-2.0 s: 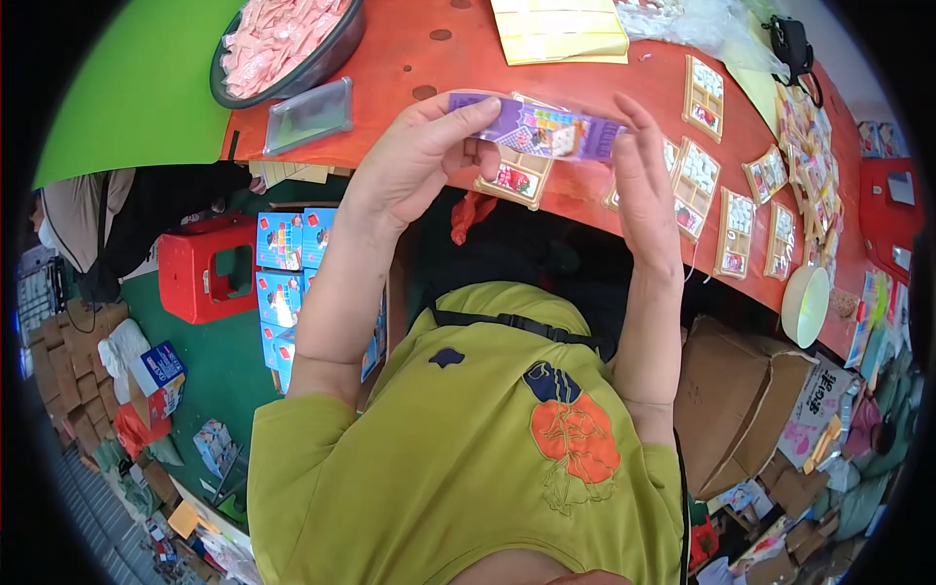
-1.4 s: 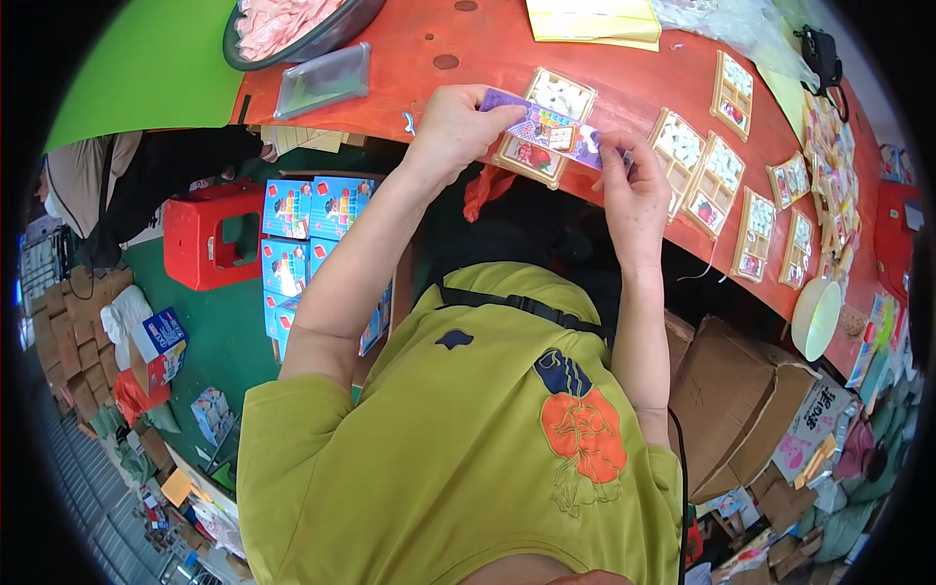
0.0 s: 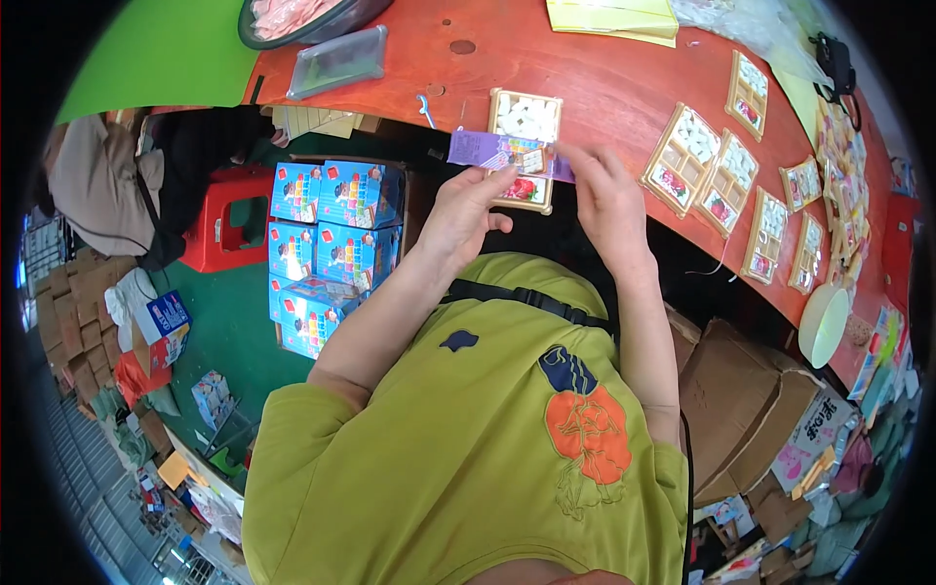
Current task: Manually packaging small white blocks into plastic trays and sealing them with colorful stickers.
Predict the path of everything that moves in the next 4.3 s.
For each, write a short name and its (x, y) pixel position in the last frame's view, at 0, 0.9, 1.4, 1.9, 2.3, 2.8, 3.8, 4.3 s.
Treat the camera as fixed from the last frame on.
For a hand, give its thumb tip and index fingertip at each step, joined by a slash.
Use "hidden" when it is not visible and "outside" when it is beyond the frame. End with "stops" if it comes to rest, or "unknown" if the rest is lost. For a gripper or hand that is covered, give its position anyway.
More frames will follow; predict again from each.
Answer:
gold tray of white blocks: (522, 151) (649, 146) (624, 157) (607, 202) (607, 318) (619, 347) (621, 147) (671, 186)
purple label sticker: (512, 155) (625, 158) (615, 178) (610, 232) (602, 291) (607, 324) (594, 146) (636, 173)
thin white paper strip: hidden hidden hidden (696, 253) (659, 270) (644, 269) (634, 233) (659, 264)
left hand: (509, 164)/(516, 171) (597, 172)/(587, 168) (583, 167)/(587, 150) (573, 221)/(593, 198) (567, 290)/(603, 282) (563, 315)/(591, 314) (600, 160)/(592, 138) (630, 182)/(628, 161)
right hand: (580, 169)/(563, 141) (647, 180)/(633, 169) (631, 193)/(623, 177) (674, 251)/(669, 239) (618, 291)/(614, 275) (598, 297)/(605, 273) (650, 262)/(653, 253) (678, 291)/(672, 289)

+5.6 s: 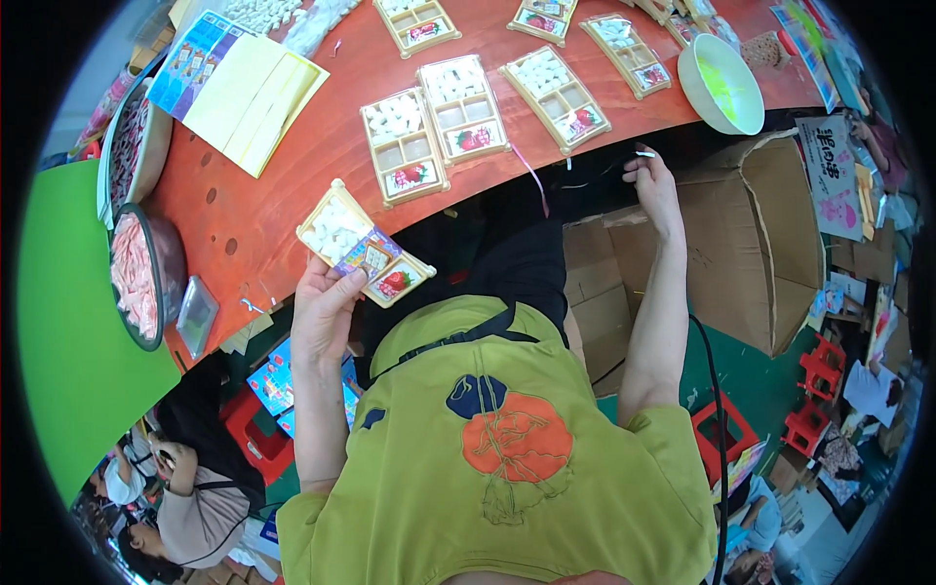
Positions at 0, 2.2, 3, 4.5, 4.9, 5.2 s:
purple label sticker: (205, 72) (205, 72) (205, 72) (197, 123) (199, 128) (196, 144)
blue label sticker: (187, 66) (187, 66) (187, 66) (182, 126) (187, 132) (205, 118)
yellow sticker backing sheet: (237, 91) (237, 91) (252, 84) (245, 145) (257, 145) (266, 152)
left hand: (361, 271)/(348, 235) (331, 212)/(331, 202) (205, 110)/(205, 117) (201, 173)/(200, 169) (208, 176)/(209, 173) (209, 178)/(212, 178)
right hand: (639, 164)/(631, 147) outside (336, 71)/(332, 65) (204, 162)/(201, 161) (207, 166)/(208, 162) (221, 129)/(224, 127)

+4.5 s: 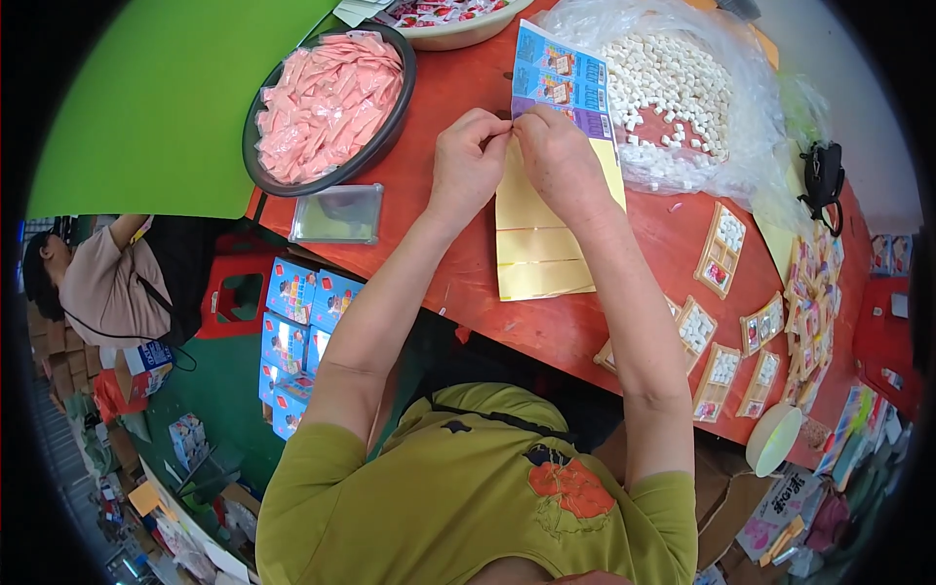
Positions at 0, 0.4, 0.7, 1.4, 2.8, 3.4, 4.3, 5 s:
gold tray of white blocks: (610, 352) (610, 352) (610, 352) (610, 352) (610, 352) (610, 352) (560, 355) (591, 377)
purple label sticker: (582, 121) (576, 126) (544, 117) (732, 307) (570, 350) (591, 340) (557, 372) (587, 397)
blue label sticker: (560, 91) (551, 98) (560, 99) (503, 87) stops
yellow sticker backing sheet: (557, 168) (559, 178) (544, 176) (517, 192) stops
left hand: (507, 133)/(509, 128) (507, 144)/(509, 140) (492, 133)/(490, 134) (522, 171)/(511, 152) (498, 328)/(515, 325) (569, 315)/(556, 313) (537, 364)/(530, 347) (553, 381)/(552, 362)
right hand: (524, 135)/(523, 129) (521, 141)/(526, 139) (564, 132)/(564, 132) (720, 329)/(734, 326) (654, 324)/(650, 289) (637, 345)/(637, 339) (600, 368)/(586, 356) (606, 402)/(668, 367)

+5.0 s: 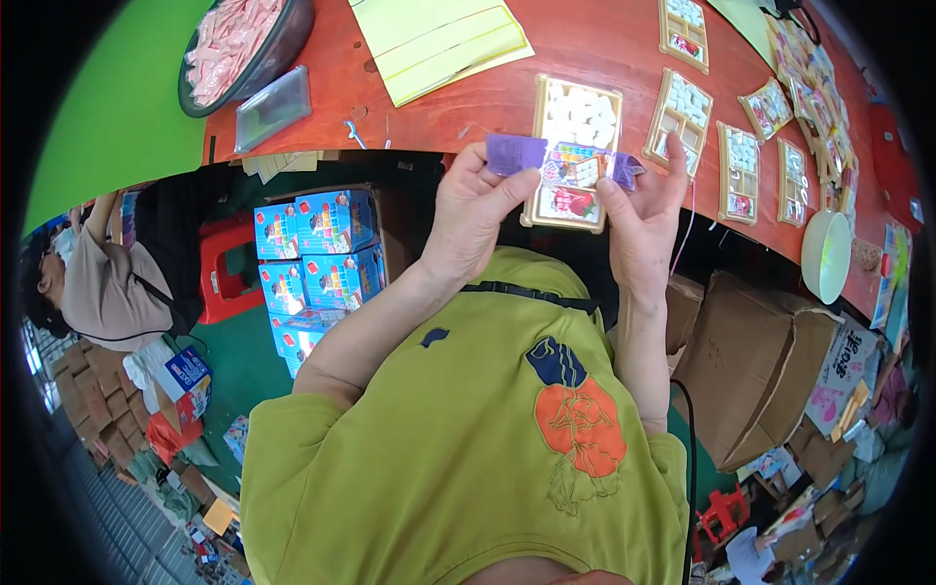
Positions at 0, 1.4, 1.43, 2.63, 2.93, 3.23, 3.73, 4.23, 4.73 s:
gold tray of white blocks: (572, 154) (541, 247) (546, 254) (582, 284) (607, 165) (764, 96) (835, 137) hidden hidden
purple label sticker: (569, 165) (518, 216) (519, 221) (567, 258) (675, 163) (735, 108) hidden hidden hidden
gold tray of white blocks: (679, 123) (679, 123) (679, 123) (679, 123) (679, 123) (679, 123) (679, 123) (675, 117) (599, 111)
gold tray of white blocks: (739, 174) (739, 174) (739, 174) (739, 174) (739, 174) (739, 174) (739, 174) (740, 167) (710, 139)
left hand: (524, 167)/(519, 151) (498, 223)/(529, 218) (502, 231)/(530, 223) (545, 274)/(570, 245) (561, 207)/(567, 172) (557, 156)/(558, 115) (542, 148)/(547, 137) (696, 163)/(706, 124) (623, 156)/(628, 110)
right hand: (603, 181)/(666, 134) (628, 253)/(624, 238) (630, 257)/(626, 244) (603, 285)/(579, 265) (601, 212)/(609, 164) (761, 108)/(771, 92) (844, 131)/(852, 135) (736, 160)/(752, 144) (689, 133)/(715, 120)

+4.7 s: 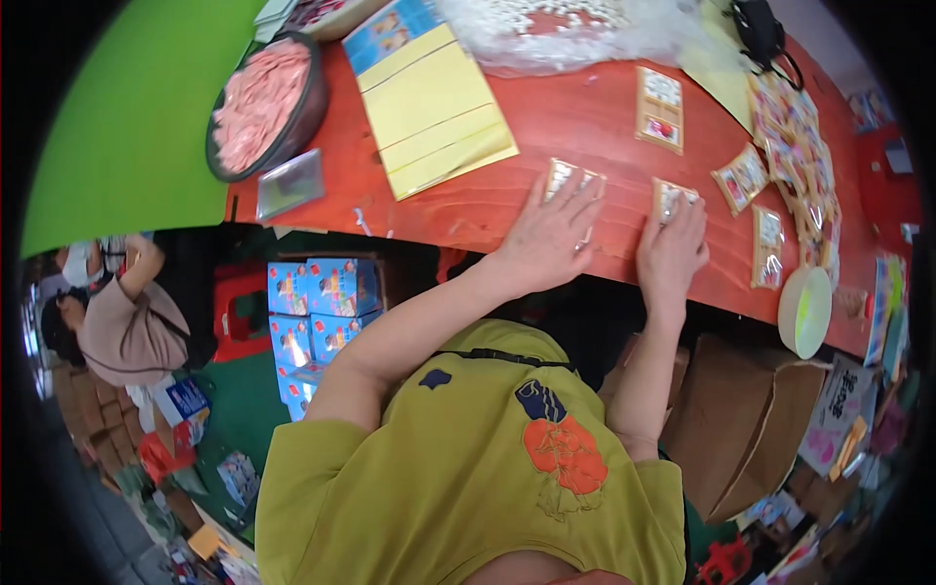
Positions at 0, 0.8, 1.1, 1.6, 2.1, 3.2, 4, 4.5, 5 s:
gold tray of white blocks: (570, 202) (562, 212) (553, 218) stops
blue label sticker: (395, 39) (395, 39) (395, 39) (395, 39) (395, 46) (394, 40) (639, 39) (478, 122) (537, 177)
yellow sticker backing sheet: (427, 99) (427, 99) (427, 99) (427, 99) (436, 103) (425, 118) (437, 103) (428, 142) (428, 142)
left hand: (591, 243)/(596, 199) (586, 247)/(581, 213) (549, 247)/(546, 231) (373, 130)/(359, 122) (366, 80)/(369, 78) (372, 84)/(374, 77) (358, 78)/(356, 78) (460, 133)/(482, 123) (482, 158)/(501, 157)
right hand: (657, 213)/(683, 196) (716, 272)/(700, 280) (650, 298)/(660, 318) (494, 148)/(503, 134) (457, 87)/(465, 70) (384, 69)/(381, 65) (692, 64)/(687, 56) (490, 180)/(482, 155) (599, 181)/(617, 144)

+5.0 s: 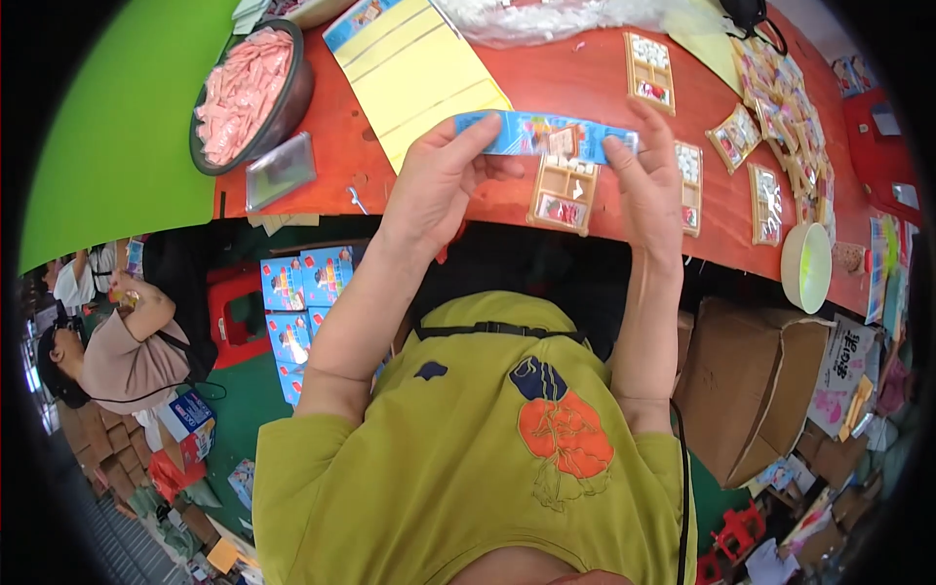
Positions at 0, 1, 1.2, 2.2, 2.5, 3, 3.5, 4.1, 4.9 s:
gold tray of white blocks: (565, 181) (563, 184) (551, 212) (542, 251) (546, 253) (539, 282) (537, 380) (543, 376) (560, 266)
blue label sticker: (547, 137) (561, 188) (551, 221) (545, 268) (548, 271) (563, 323) (554, 346) (574, 348) (625, 297)
left hand: (490, 120)/(509, 120) (529, 177)/(513, 150) (516, 210)/(501, 185) (518, 254)/(519, 249) (532, 261)/(532, 251) (530, 315)/(546, 286) (535, 362)/(552, 345) (553, 360)/(555, 338) (588, 305)/(590, 255)
right hand: (607, 141)/(621, 107) (602, 219)/(581, 194) (586, 243)/(569, 221) (566, 268)/(573, 243) (569, 270)/(581, 245) (592, 312)/(635, 259) (591, 366)/(582, 351) (569, 355)/(565, 318) (583, 298)/(588, 277)

